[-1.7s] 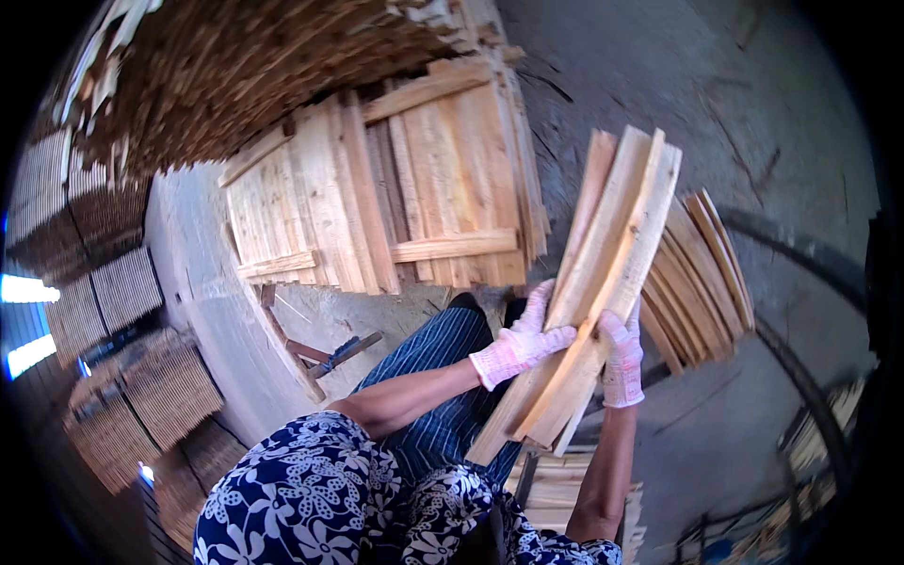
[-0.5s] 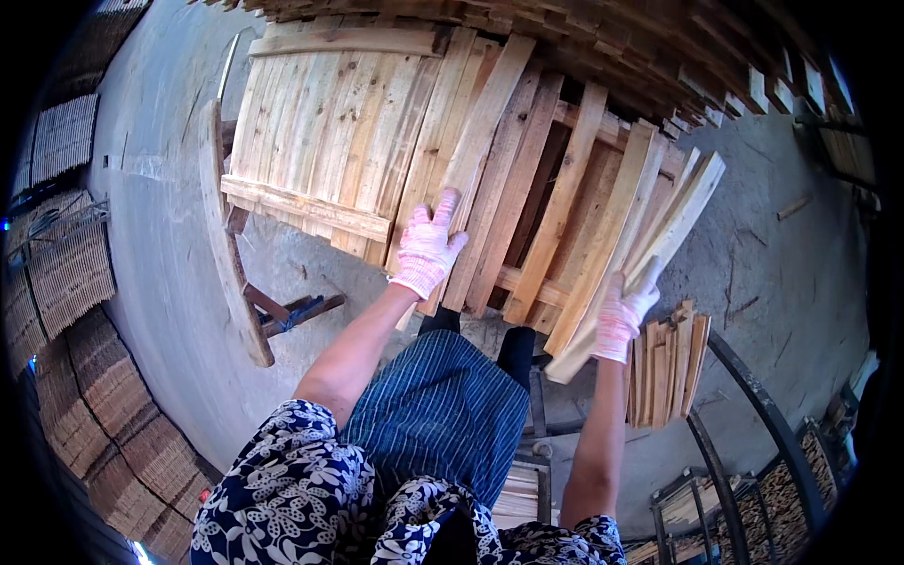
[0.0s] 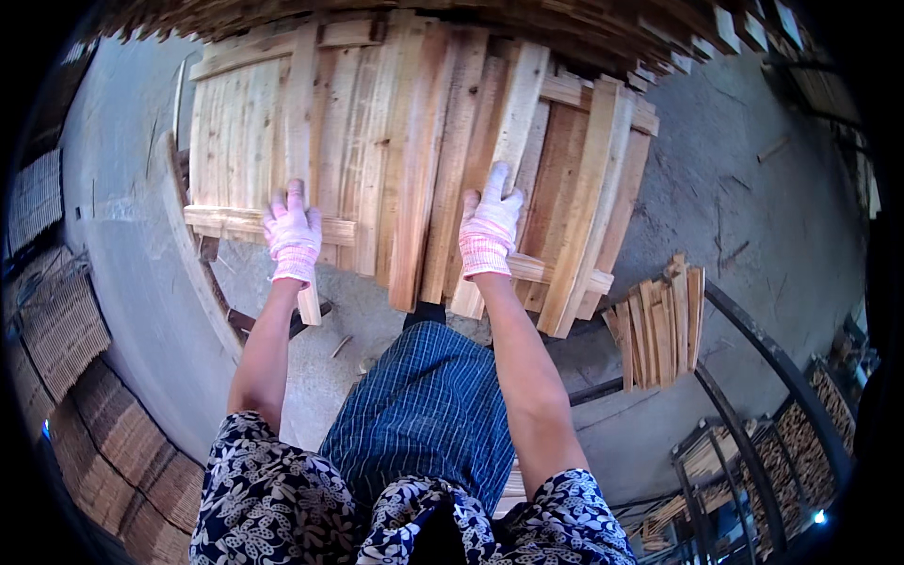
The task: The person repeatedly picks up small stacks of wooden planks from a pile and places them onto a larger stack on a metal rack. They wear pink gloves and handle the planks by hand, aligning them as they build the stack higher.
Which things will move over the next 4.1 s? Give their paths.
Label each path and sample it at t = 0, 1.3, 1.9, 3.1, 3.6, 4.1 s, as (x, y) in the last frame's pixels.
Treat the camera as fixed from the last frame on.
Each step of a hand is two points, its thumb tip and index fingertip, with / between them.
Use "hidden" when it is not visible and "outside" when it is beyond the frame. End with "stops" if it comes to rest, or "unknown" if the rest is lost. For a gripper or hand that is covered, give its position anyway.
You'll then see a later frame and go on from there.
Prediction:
bundle of wooden planks: (544, 191) (527, 159) (530, 152) (566, 148) stops
bundle of wooden planks: (634, 336) (634, 336) (634, 336) (626, 322) (612, 355) (604, 356)
left hand: (313, 206)/(296, 175) (480, 232)/(481, 189) (417, 179)/(418, 140) (600, 283)/(601, 244) (573, 352)/(558, 316) (545, 370)/(559, 326)
right hand: (477, 194)/(509, 164) (508, 197)/(540, 168) (517, 175)/(527, 152) (586, 331)/(568, 308) (573, 367)/(561, 355) (551, 378)/(536, 359)

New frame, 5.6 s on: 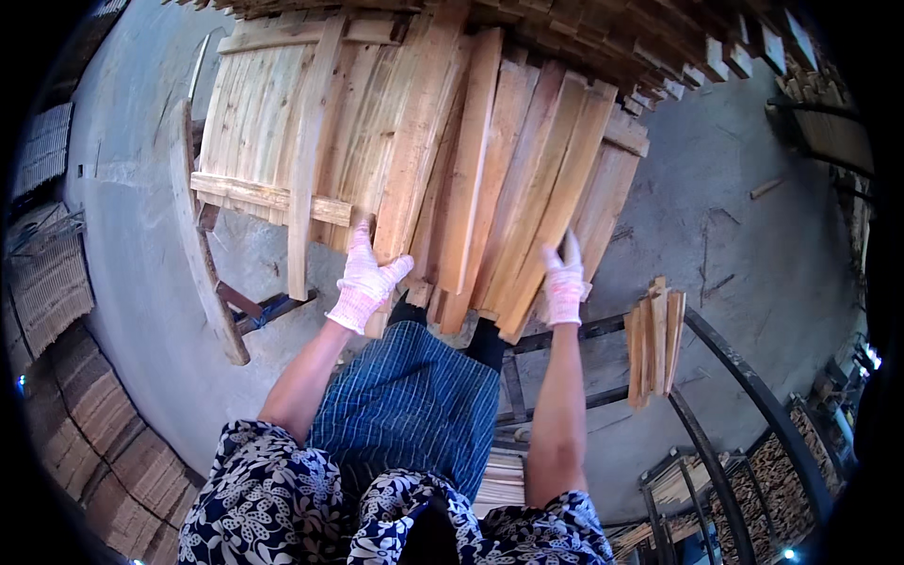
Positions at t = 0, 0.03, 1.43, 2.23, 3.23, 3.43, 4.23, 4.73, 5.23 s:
bundle of wooden planks: (487, 191) (488, 188) (490, 184) (509, 198) (479, 179) (491, 180) (531, 200) (500, 190) (523, 188)
narrow wooden slats: hidden hidden (433, 133) (398, 139) (282, 149) (284, 132) (252, 129) (231, 153) (284, 139)
left hand: (405, 261)/(367, 217) (399, 264)/(359, 221) (426, 253)/(388, 221) (396, 250)/(360, 223) (298, 255)/(268, 232) (284, 211)/(253, 192) (254, 210)/(227, 194) (247, 225)/(224, 215) (276, 212)/(250, 185)
right hand: (544, 247)/(562, 226) (544, 245)/(564, 227) (466, 182)/(491, 146) (539, 271)/(573, 242) (472, 211)/(509, 185) (457, 172)/(485, 138) (598, 256)/(619, 232) (596, 235)/(613, 216) (490, 201)/(524, 172)

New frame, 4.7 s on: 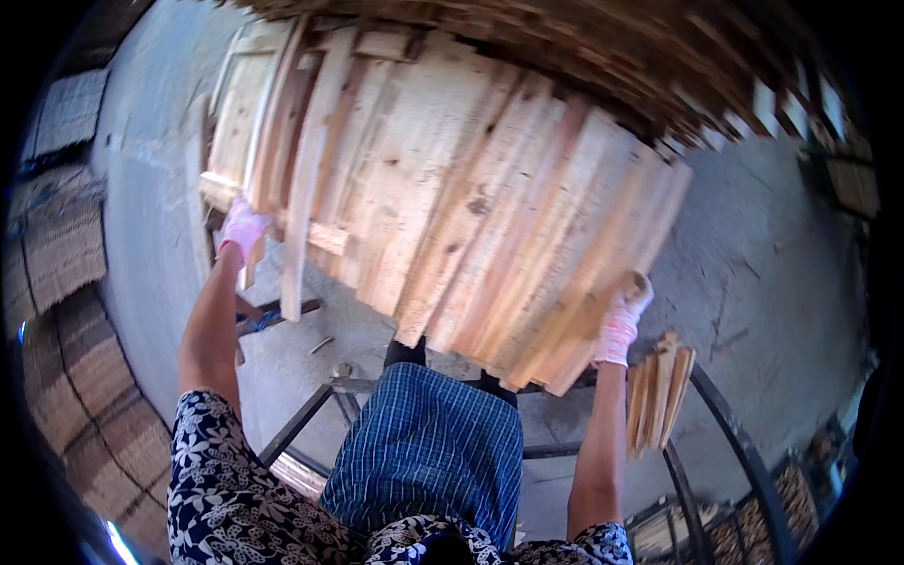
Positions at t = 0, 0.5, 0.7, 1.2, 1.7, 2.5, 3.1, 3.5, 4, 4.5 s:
bundle of wooden planks: (530, 233) (550, 239) (520, 248) stops
narrow wooden slats: (271, 141) (301, 140) (314, 134) (252, 121) (315, 148) (332, 165) (440, 343) (443, 379) (467, 362) (493, 316)
narrow wooden slats: hidden (525, 243) (480, 277) (391, 169) (565, 148) (572, 140) (617, 148) (631, 116) stops
left hand: (274, 216)/(255, 200) (303, 210)/(283, 179) (332, 219)/(319, 179) (286, 228)/(274, 194) (315, 275)/(300, 238) (343, 187)/(325, 176) (465, 353)/(476, 355) (471, 390)/(482, 386) (507, 369)/(515, 359) (477, 372)/(474, 337)
right hand: (620, 293)/(641, 277) (517, 242)/(558, 217) (496, 243)/(536, 213) (397, 165)/(446, 128) (608, 194)/(581, 156) (626, 177)/(580, 143) (603, 148)/(550, 118) (630, 244)/(645, 208) (637, 300)/(661, 284) (540, 349)/(515, 323)

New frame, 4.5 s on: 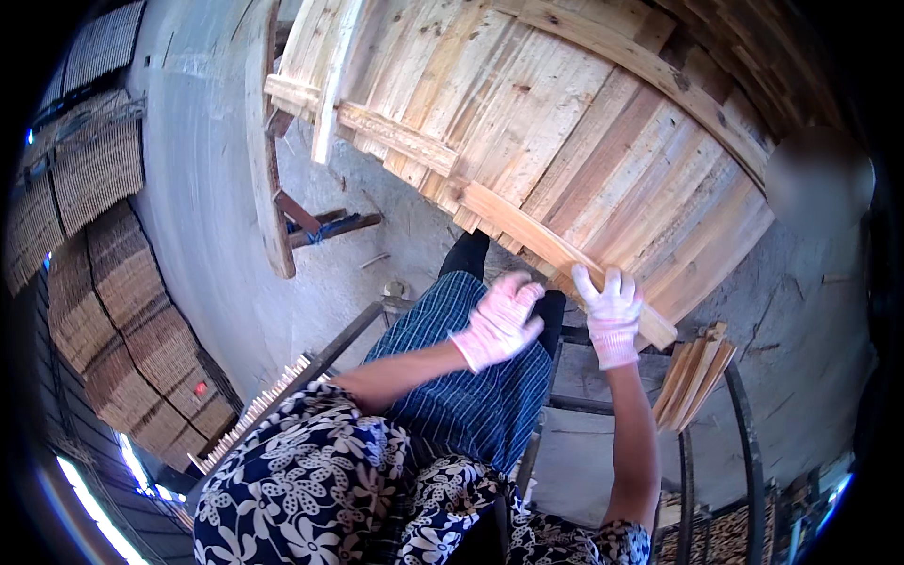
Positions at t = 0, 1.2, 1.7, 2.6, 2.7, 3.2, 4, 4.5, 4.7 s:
bundle of wooden planks: (694, 379) (694, 379) (694, 347) (670, 379) (665, 385) (687, 409) (603, 130) (567, 119) (585, 104)
narrow wooden slats: (565, 261) hidden hidden hidden hidden (655, 310) stops
left hand: (534, 315)/(535, 279) (653, 337)/(663, 327) (722, 280)/(726, 278) (662, 354)/(644, 329) (650, 349)/(633, 320) (661, 374)/(639, 327) (515, 126)/(464, 67) (528, 90)/(492, 38) (565, 64)/(529, 32)
right hand: (599, 298)/(580, 270) (606, 337)/(602, 330) (630, 340)/(635, 321) (611, 377)/(614, 351) (609, 381)/(606, 355) (641, 416)/(632, 379) (534, 158)/(601, 187) (452, 259)/(467, 267) (382, 282)/(384, 283)

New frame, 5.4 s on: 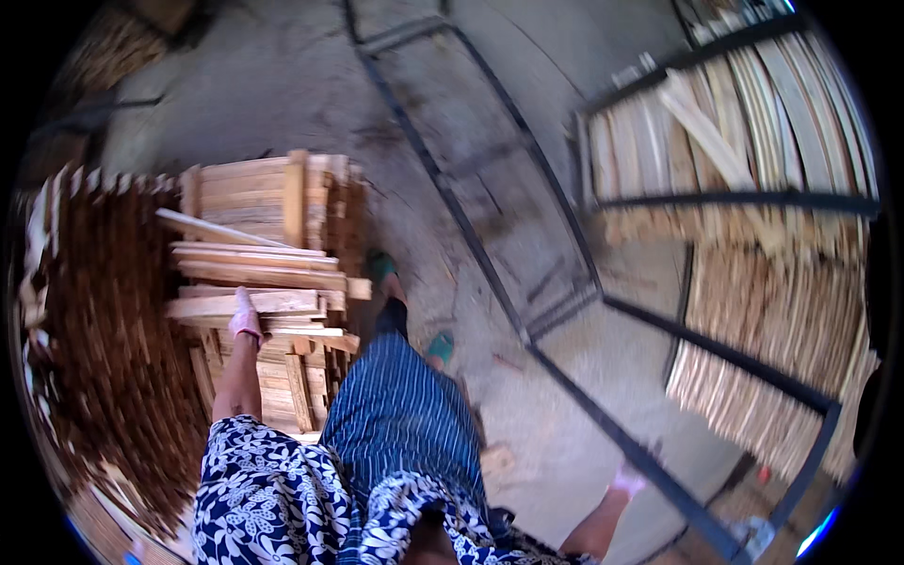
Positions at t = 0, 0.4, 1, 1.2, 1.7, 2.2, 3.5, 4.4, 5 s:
bundle of wooden planks: (261, 280) (262, 284) (269, 288) (287, 284) (288, 299) (301, 325) (271, 266) (293, 213) (234, 332)
pale wooden plank: hidden hidden hidden hidden hidden hidden (244, 316) (302, 447) (293, 469)
reddish wooden plank: hidden hidden hidden hidden hidden hidden hidden (269, 178) (274, 382)
black metal cart frame: (487, 162) (465, 147) (415, 79) (422, 66) (403, 15) outside outside stops
left hand: (239, 285)/(241, 309) (251, 298)/(260, 316) (270, 297)/(269, 323) (294, 300)/(285, 328) (300, 323)/(291, 352) (309, 345)/(297, 379) (305, 255)/(299, 285) (335, 422)/(331, 433) (343, 379)/(321, 396)
right hand: (662, 450)/(660, 434) (639, 458)/(638, 450) (640, 374)/(623, 355) (635, 300)/(629, 285) (666, 167)/(640, 153) (689, 43)/(664, 14) (327, 223)/(303, 180) (345, 159)/(321, 121) (335, 322)/(324, 295)

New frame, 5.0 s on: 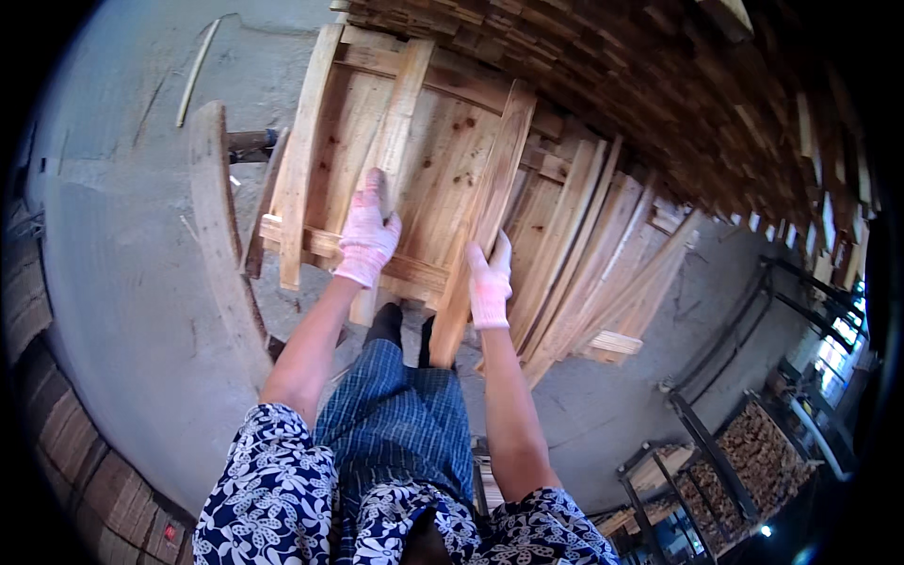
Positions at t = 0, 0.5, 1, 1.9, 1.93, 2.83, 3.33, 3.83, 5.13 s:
bundle of wooden planks: (586, 261) (586, 261) (586, 261) (586, 261) (586, 261) (587, 251) (596, 273) (554, 239) (385, 177)
pale wooden plank: (387, 167) (474, 212) (369, 157) (316, 136) (318, 136) (309, 154) stops
pale wooden plank: (301, 153) (301, 153) (301, 153) (315, 142) (311, 137) (285, 150) stops
reddish wooden plank: (484, 219) (500, 223) (494, 191) (337, 138) (336, 137) (332, 156) stops
left hand: (391, 215)/(370, 173) (456, 263)/(445, 217) (384, 203)/(373, 166) (338, 142)/(322, 124) (336, 140)/(319, 123) (532, 246)/(502, 196) (393, 209)/(365, 172) (437, 234)/(438, 190) (334, 190)/(311, 156)
right hand: (476, 249)/(500, 233) (507, 233)/(514, 218) (491, 184)/(517, 159) (355, 162)/(392, 133) (353, 164)/(389, 135) (562, 294)/(602, 278) (571, 331)/(606, 310) (479, 264)/(517, 244) (426, 191)/(467, 165)

